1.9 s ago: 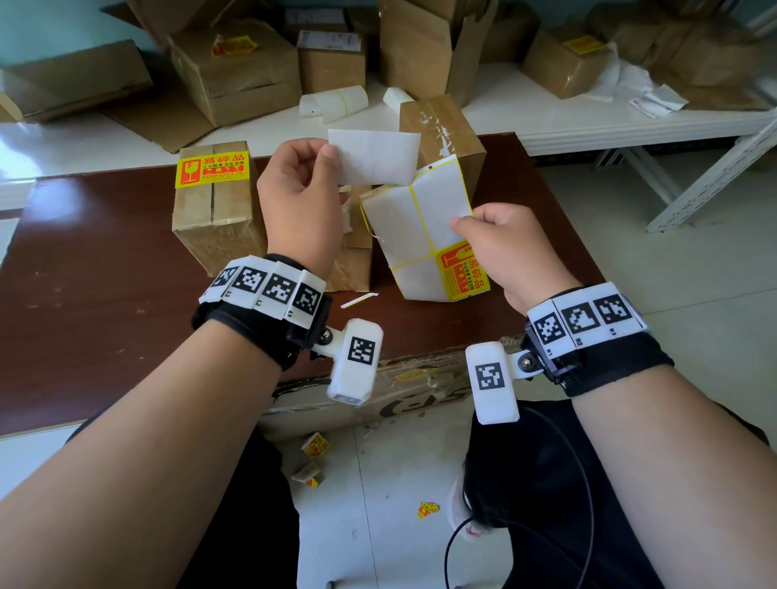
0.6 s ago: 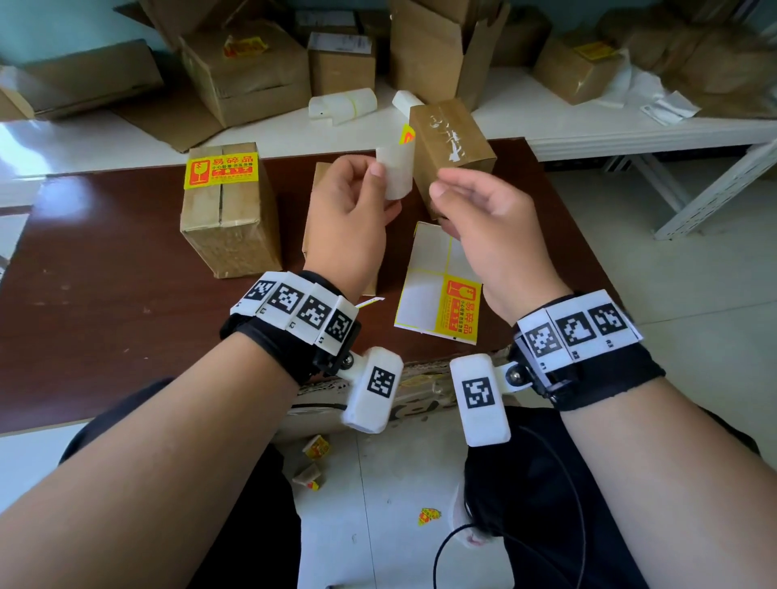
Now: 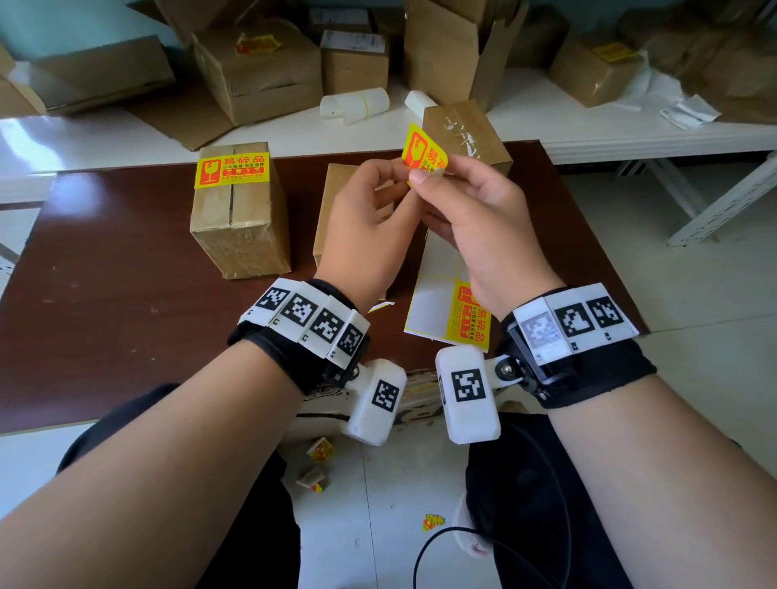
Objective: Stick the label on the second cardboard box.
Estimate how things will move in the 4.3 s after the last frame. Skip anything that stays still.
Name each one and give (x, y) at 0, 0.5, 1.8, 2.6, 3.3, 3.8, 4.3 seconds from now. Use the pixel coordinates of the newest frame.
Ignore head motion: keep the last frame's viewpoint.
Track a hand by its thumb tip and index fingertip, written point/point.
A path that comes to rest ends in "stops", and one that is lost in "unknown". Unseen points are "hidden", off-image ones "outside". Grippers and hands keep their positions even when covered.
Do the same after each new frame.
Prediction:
yellow fragile label: (424, 152) (423, 166) (381, 160) (402, 178) (386, 160) (380, 168) (380, 180)
left hand: (420, 183)/(413, 179) (395, 176)/(383, 158) (338, 165)/(322, 161) (356, 174)/(334, 169) (344, 161)/(348, 165) (339, 167)/(345, 176) (342, 176)/(347, 189)
right hand: (416, 180)/(419, 165) (437, 183)/(431, 158) (407, 179)/(411, 162) (434, 191)/(437, 180) (412, 174)/(421, 167) (411, 174)/(418, 174) (411, 181)/(421, 187)

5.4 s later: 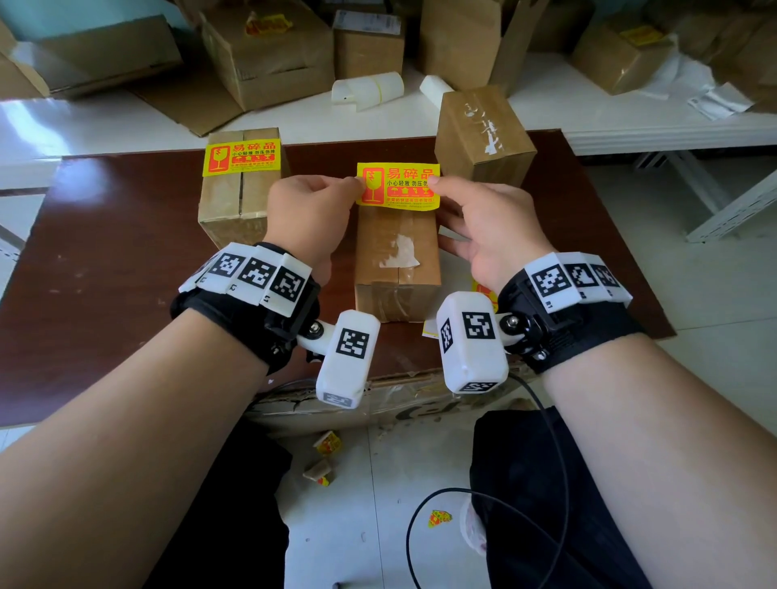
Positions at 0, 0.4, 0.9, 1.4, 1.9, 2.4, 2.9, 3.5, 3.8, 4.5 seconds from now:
yellow fragile label: (398, 186) (399, 190) (398, 192) (397, 195) (398, 197) stops
left hand: (362, 179)/(360, 191) (364, 183)/(363, 192) (362, 186)/(364, 195) (362, 192)/(363, 201) (363, 194)/(364, 201) stops
right hand: (425, 184)/(436, 190) (427, 189)/(438, 192) (423, 189)/(438, 193) (423, 194)/(437, 196) (422, 195)/(436, 198) (424, 198)/(437, 198) (425, 202)/(437, 202) stops

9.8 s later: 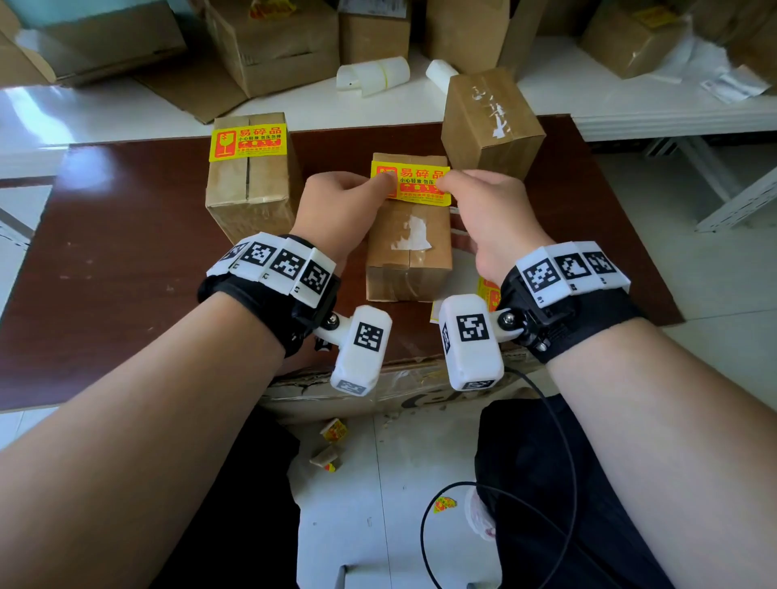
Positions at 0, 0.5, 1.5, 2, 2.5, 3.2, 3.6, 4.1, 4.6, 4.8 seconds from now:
yellow fragile label: (410, 183) (423, 164) (409, 171) (404, 172) (397, 160) (427, 158) (409, 156) (406, 158) stops
small cardboard box with torn white patch: (409, 231) (419, 199) (408, 205) (402, 205) (396, 194) (424, 192) (406, 191) stops
left hand: (391, 174)/(383, 207) (405, 180)/(398, 156) (411, 154)/(379, 156) (379, 137)/(387, 158) (399, 145)/(391, 153) (395, 186)/(389, 145) (397, 153)/(383, 141) (379, 166)/(381, 143) (394, 162)/(373, 148) (398, 170)/(371, 148)
right hand: (436, 183)/(432, 183) (428, 156)/(442, 143) (434, 144)/(446, 125) (417, 136)/(436, 127) (414, 183)/(443, 134) (423, 162)/(450, 130) (445, 155)/(452, 127) (425, 172)/(447, 131) (415, 171)/(434, 132) (409, 161)/(430, 127)

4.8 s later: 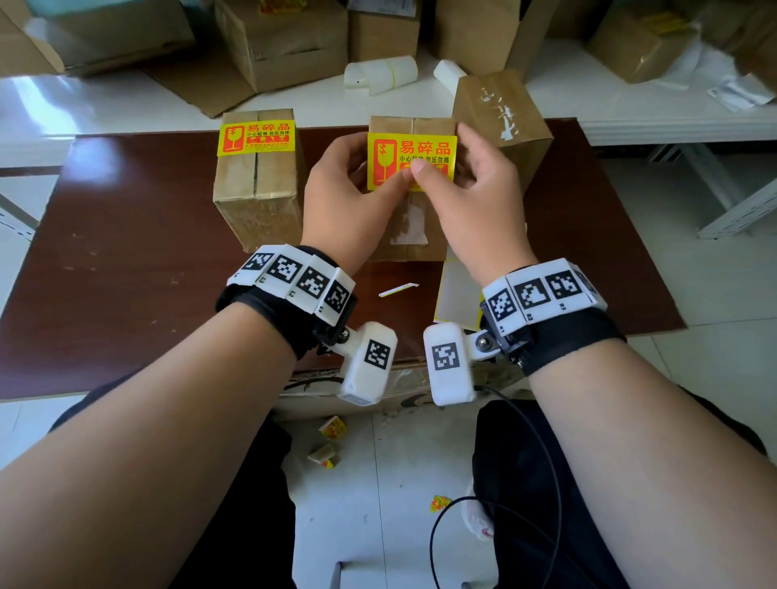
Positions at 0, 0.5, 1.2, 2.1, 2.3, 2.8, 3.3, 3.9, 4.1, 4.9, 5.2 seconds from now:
left hand: (407, 169)/(380, 146) (386, 153)/(372, 123) (404, 144)/(389, 151) (406, 139)/(385, 158) (399, 138)/(384, 154) (396, 139)/(386, 155) (383, 175)/(389, 148) (384, 153)/(384, 155) (387, 152)/(381, 152) (399, 148)/(383, 155) (402, 157)/(382, 155)
right hand: (418, 160)/(439, 127) (424, 161)/(452, 125) (426, 151)/(452, 133) (433, 151)/(451, 135) (446, 145)/(449, 131) (440, 144)/(450, 129) (444, 173)/(455, 122) (446, 162)/(456, 123) (442, 167)/(452, 126) (433, 160)/(454, 123) (442, 178)/(455, 125)

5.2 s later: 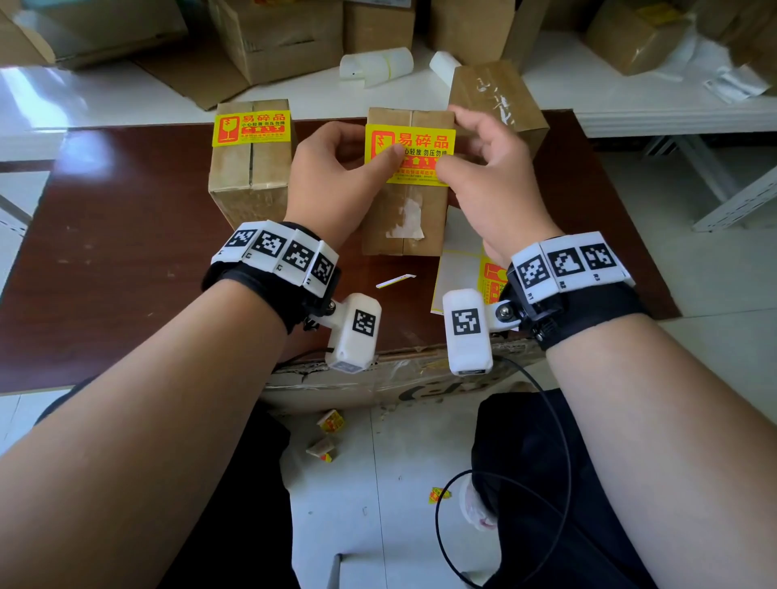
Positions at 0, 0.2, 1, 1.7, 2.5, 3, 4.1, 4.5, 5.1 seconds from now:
yellow fragile label: (409, 154) (409, 153) (408, 157) (407, 155) (424, 161) (424, 157) (417, 150) (417, 154) (419, 156)
small cardboard box with torn white patch: (407, 188) (406, 187) (404, 190) (404, 189) (422, 193) (422, 189) (414, 184) stops
left hand: (398, 146)/(378, 145) (395, 147)/(375, 145) (393, 150)/(377, 146) (405, 163)/(377, 146) (389, 136)/(386, 153) (392, 165)/(388, 144) (400, 164)/(389, 141) (412, 173)/(389, 144) (395, 135)/(394, 141)
right hand: (438, 168)/(451, 114) (438, 174)/(451, 113) (443, 156)/(448, 120) (429, 173)/(446, 116) (441, 145)/(457, 111) (441, 142)/(458, 114) (419, 171)/(454, 113) (421, 160)/(455, 117) (445, 128)/(455, 122)

